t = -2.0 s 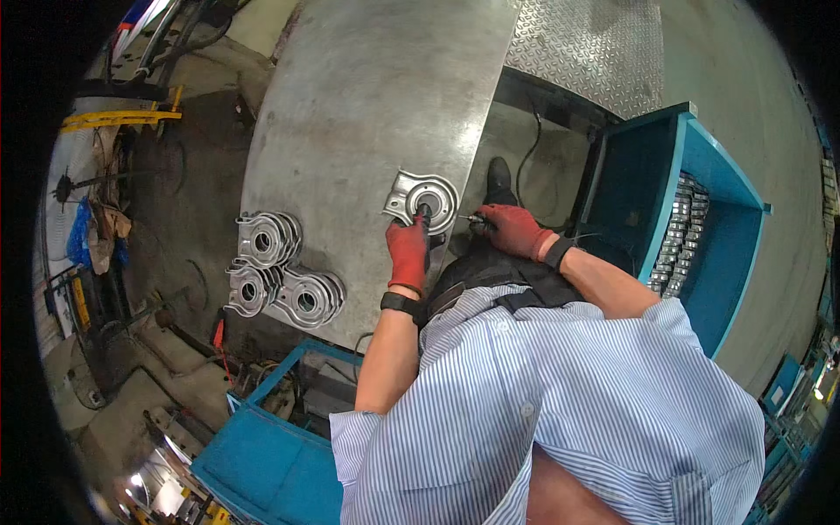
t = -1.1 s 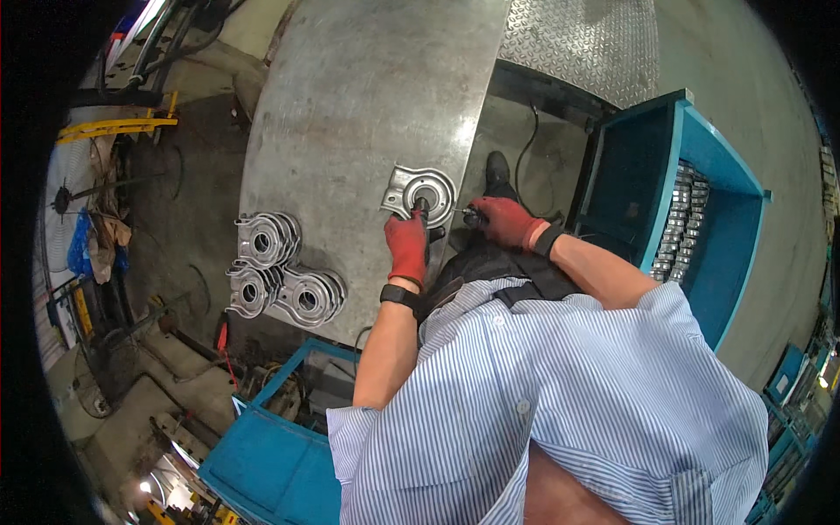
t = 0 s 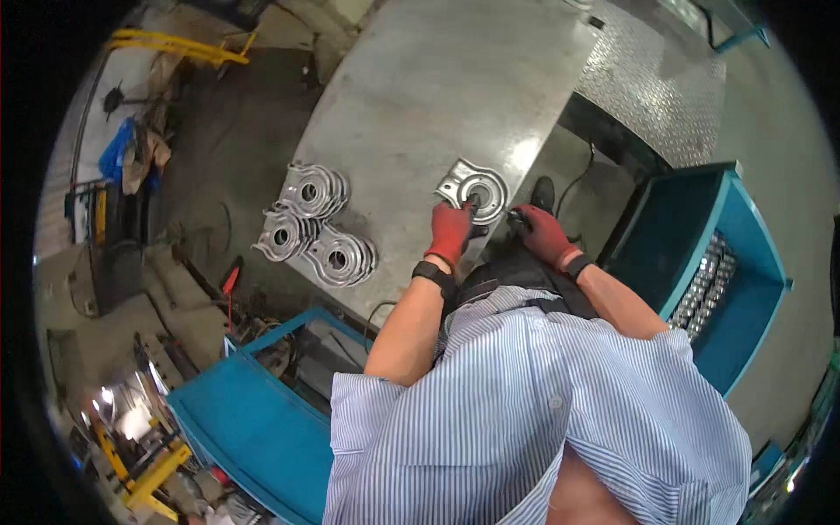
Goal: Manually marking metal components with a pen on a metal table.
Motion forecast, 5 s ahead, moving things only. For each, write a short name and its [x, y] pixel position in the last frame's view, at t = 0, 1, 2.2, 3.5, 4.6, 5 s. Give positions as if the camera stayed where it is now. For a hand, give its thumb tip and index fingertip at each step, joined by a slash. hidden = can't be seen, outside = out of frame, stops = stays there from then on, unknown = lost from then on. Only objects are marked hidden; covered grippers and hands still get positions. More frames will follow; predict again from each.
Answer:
marker pen: [517, 217] [538, 214] [579, 197] [662, 183] [655, 179] [643, 180]
stamped metal ring bracket: [474, 190] [335, 256] stops
left hand: [477, 202]/[466, 209] [326, 269]/[312, 264] [307, 206]/[270, 197] unknown
right hand: [524, 223]/[521, 204] [544, 227]/[540, 207] [577, 208]/[580, 197] [661, 184]/[661, 185] [654, 181]/[654, 180] [639, 179]/[638, 178]

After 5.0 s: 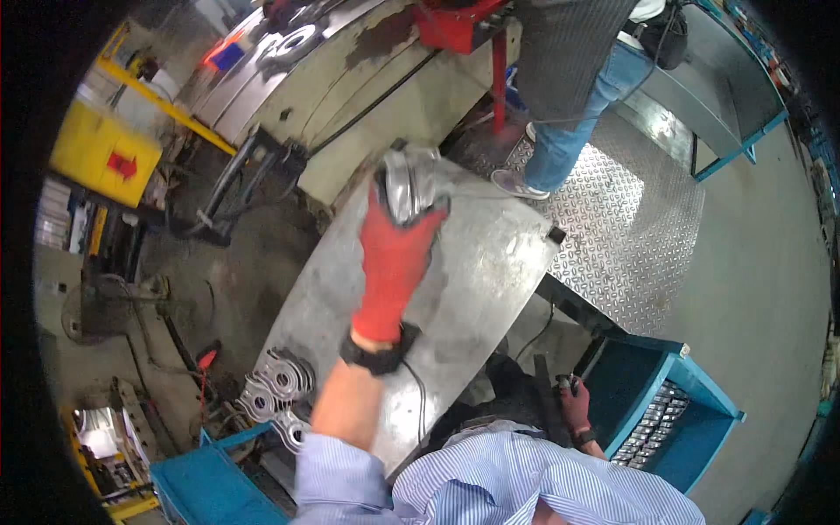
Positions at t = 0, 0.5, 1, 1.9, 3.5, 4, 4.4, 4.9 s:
marker pen: [572, 385] [534, 432] [515, 451] [446, 441] [438, 429] [437, 430] [439, 429] [450, 431]
stamped metal ring bracket: [411, 184] [377, 362] [414, 372] [396, 413] [399, 418] [399, 414] [401, 414] [345, 406]
left hand: [441, 209]/[394, 177] [377, 379]/[372, 361] [415, 396]/[412, 398] [388, 421]/[393, 424] [403, 426]/[396, 432] [401, 424]/[393, 428] [404, 423]/[395, 427] [348, 418]/[337, 411]
right hand: [567, 385]/[569, 381] [530, 436]/[534, 428] [512, 455]/[516, 445] [450, 454]/[447, 436] [450, 444]/[442, 428] [447, 445]/[442, 428] [450, 441]/[442, 424] [457, 443]/[452, 426]

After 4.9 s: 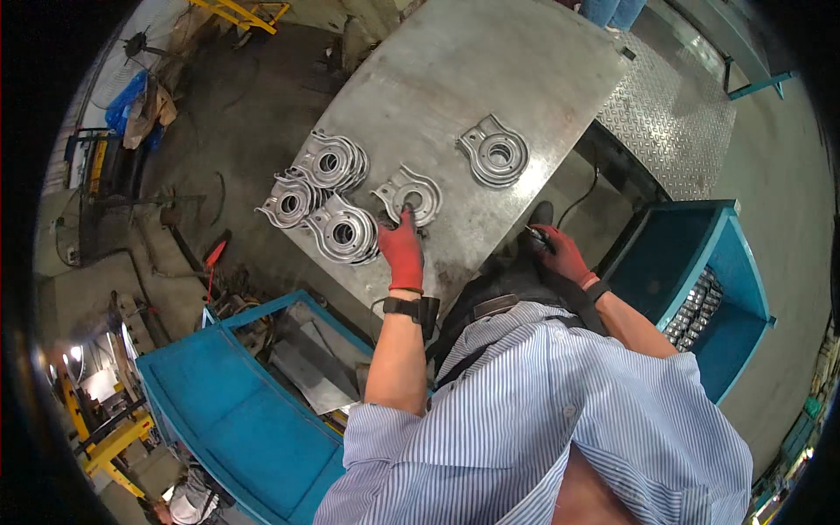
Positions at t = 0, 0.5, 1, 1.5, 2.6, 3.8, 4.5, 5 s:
marker pen: [537, 235] [560, 231] [567, 230] [555, 240] [529, 244] [525, 241] stops
stamped metal ring bracket: [495, 151] [498, 151] [491, 152] [480, 189] [489, 215] stops
left hand: [413, 211]/[395, 210] [497, 166]/[466, 160] [481, 160]/[470, 156] [470, 197]/[451, 195] [492, 224]/[479, 218] [475, 227]/[462, 233] stops
right hand: [543, 252]/[539, 226] [565, 248]/[564, 223] [571, 249]/[571, 225] [561, 261]/[558, 235] [535, 261]/[533, 240] [531, 259]/[530, 237] stops

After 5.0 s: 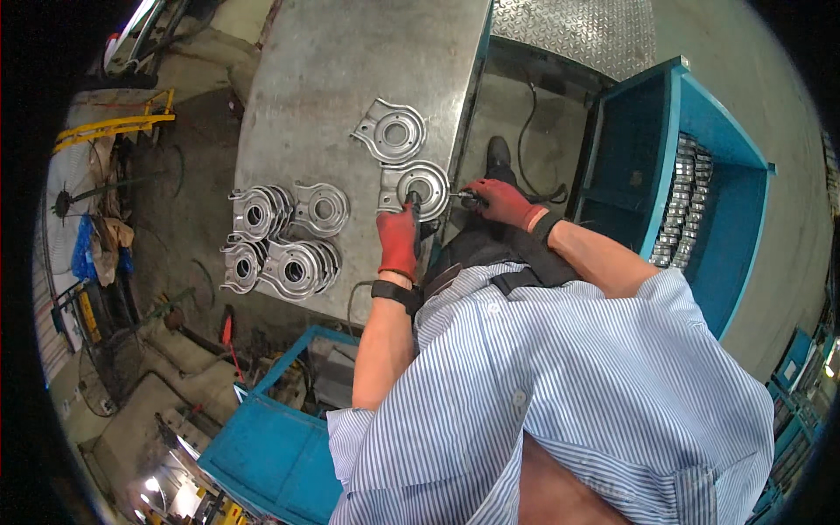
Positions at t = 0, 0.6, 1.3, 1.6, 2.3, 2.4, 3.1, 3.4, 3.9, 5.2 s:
marker pen: [467, 194] [465, 196] [464, 197] [477, 178] [478, 180] [481, 176] [514, 167] [496, 172] [475, 170] [472, 169]
stamped metal ring bracket: [415, 190] [412, 192] [413, 192] [406, 199] [315, 211] stops
stamped metal ring bracket: [391, 131] [391, 131] [391, 131] [391, 131] [391, 131] [391, 131] [394, 119] [420, 146] [420, 158] [423, 154]
left hand: [418, 200]/[405, 219] [413, 201]/[402, 218] [417, 202]/[407, 220] [403, 206]/[399, 219] [317, 223]/[300, 228] [335, 205]/[310, 205] [389, 133]/[378, 138] [409, 158]/[411, 162] [419, 168]/[417, 188] [423, 167]/[412, 184]
right hand: [481, 210]/[470, 189] [483, 213]/[470, 190] [482, 212]/[469, 190] [486, 195]/[477, 172] [492, 195]/[481, 171] [495, 192]/[484, 168] [522, 183]/[519, 160] [508, 188]/[500, 166] [487, 186]/[477, 165] [489, 185]/[480, 165]

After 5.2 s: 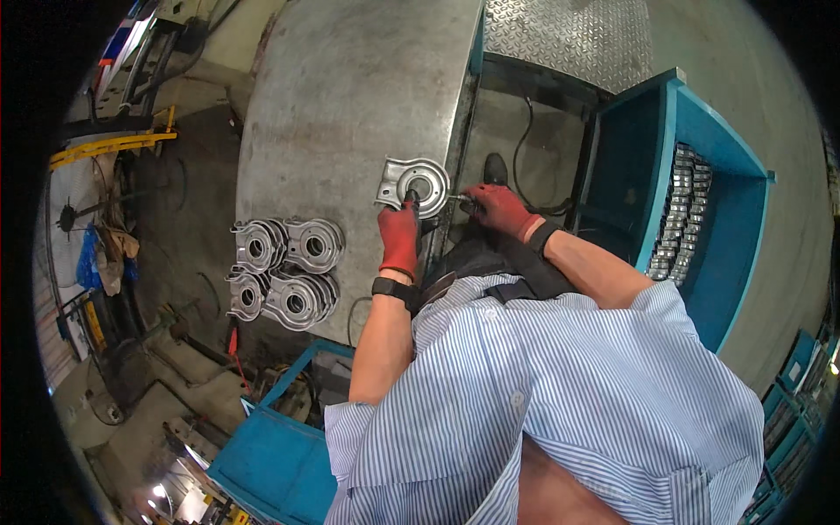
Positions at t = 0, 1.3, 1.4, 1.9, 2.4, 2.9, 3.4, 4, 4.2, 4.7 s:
marker pen: [463, 198] [481, 190] [480, 190] [475, 195] [476, 194] [483, 190] [485, 189] [505, 171] [524, 156] [547, 93]
stamped metal ring bracket: [415, 186] [346, 232] [318, 248] [314, 249] [307, 248] stops
left hand: [416, 197]/[406, 213] [346, 241]/[358, 246] [319, 254]/[332, 258] [328, 260]/[309, 272] [327, 259]/[300, 267] [358, 258]/[331, 252] [349, 255]/[329, 251] [351, 233]/[328, 226] [326, 169]/[303, 156] outside
right hand: [480, 214]/[472, 194] [489, 201]/[481, 183] [489, 203]/[479, 182] [485, 207]/[472, 187] [485, 205]/[474, 186] [492, 204]/[483, 183] [493, 202]/[485, 182] [508, 183]/[507, 170] [527, 168]/[525, 162] [549, 101]/[547, 100]

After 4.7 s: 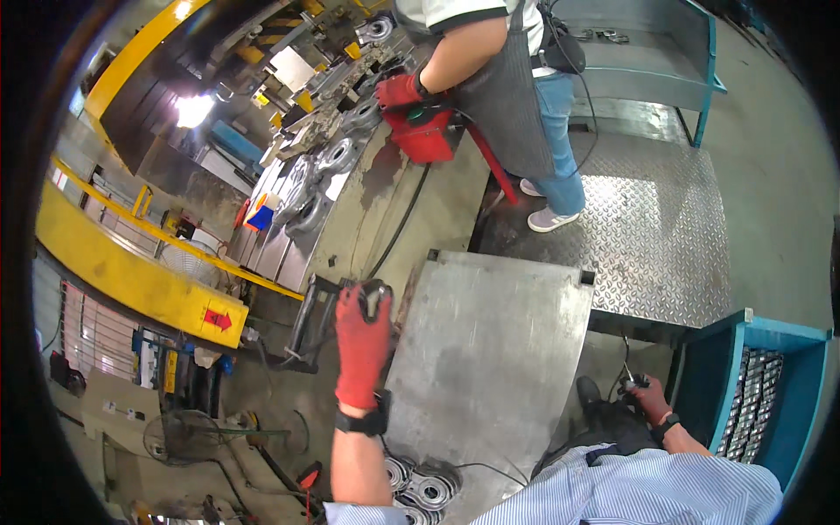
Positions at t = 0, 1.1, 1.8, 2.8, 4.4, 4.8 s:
marker pen: [634, 381] [650, 388] [650, 389] [646, 365] [621, 378] [619, 394]
stack of metal ring brackets: [307, 214] [297, 209] [307, 202] [432, 362] [479, 420] [490, 420]
left hand: [392, 300]/[367, 284] [312, 192]/[287, 182] [326, 205]/[292, 185] [404, 372]/[412, 356] [478, 438]/[484, 432] [502, 438]/[515, 450]
right hand: [634, 389]/[633, 386] [650, 393]/[648, 390] [649, 392]/[649, 391] [648, 372]/[647, 369] [624, 385]/[618, 380] [622, 400]/[618, 397]

